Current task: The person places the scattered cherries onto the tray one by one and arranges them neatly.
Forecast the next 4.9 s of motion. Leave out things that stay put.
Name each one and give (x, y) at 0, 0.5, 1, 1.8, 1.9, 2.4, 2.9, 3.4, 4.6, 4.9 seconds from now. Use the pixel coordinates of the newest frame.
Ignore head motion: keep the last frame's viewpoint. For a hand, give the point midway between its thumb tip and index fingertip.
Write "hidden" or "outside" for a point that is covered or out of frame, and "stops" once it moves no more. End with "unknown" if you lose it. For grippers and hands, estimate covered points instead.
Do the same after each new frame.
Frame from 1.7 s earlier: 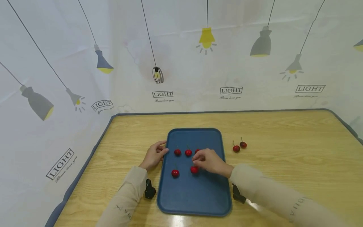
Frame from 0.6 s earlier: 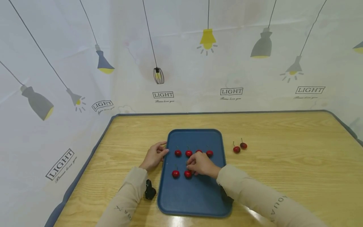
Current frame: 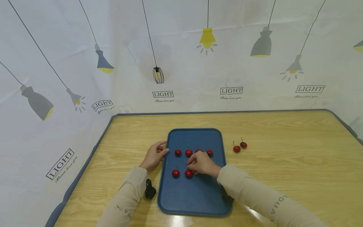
right hand: (188, 164) (188, 163) (188, 164) (189, 164) (189, 163) (196, 159) (221, 145) (237, 133) (239, 137) (239, 138)

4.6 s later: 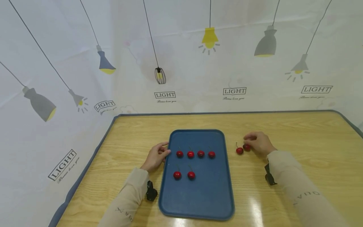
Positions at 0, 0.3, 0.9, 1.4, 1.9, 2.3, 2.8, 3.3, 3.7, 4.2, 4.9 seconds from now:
red cherry with stem: (247, 148) (248, 148) (252, 150) (250, 150) (248, 151) (247, 151) (232, 159) (219, 168) (209, 173) (204, 176) (204, 176)
right hand: (242, 139) (242, 139) (244, 138) (245, 138) (243, 138) (241, 139) (225, 147) (213, 155) (204, 160) (201, 162) (200, 163)

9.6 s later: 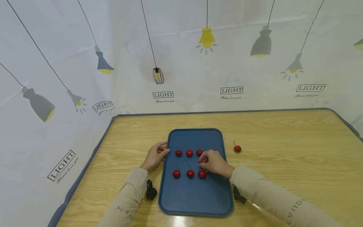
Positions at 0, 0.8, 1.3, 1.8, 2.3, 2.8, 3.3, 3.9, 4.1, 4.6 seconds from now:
right hand: (199, 162) (199, 162) (200, 162) (200, 163) (200, 162) (201, 161) (214, 149) (229, 136) stops

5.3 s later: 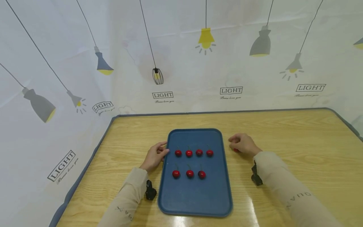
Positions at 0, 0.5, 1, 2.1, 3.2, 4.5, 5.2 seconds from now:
red cherry with stem: (237, 150) (238, 149) (241, 148) (230, 153) (215, 172) stops
right hand: (228, 141) (229, 140) (232, 138) (227, 142) (212, 160) stops

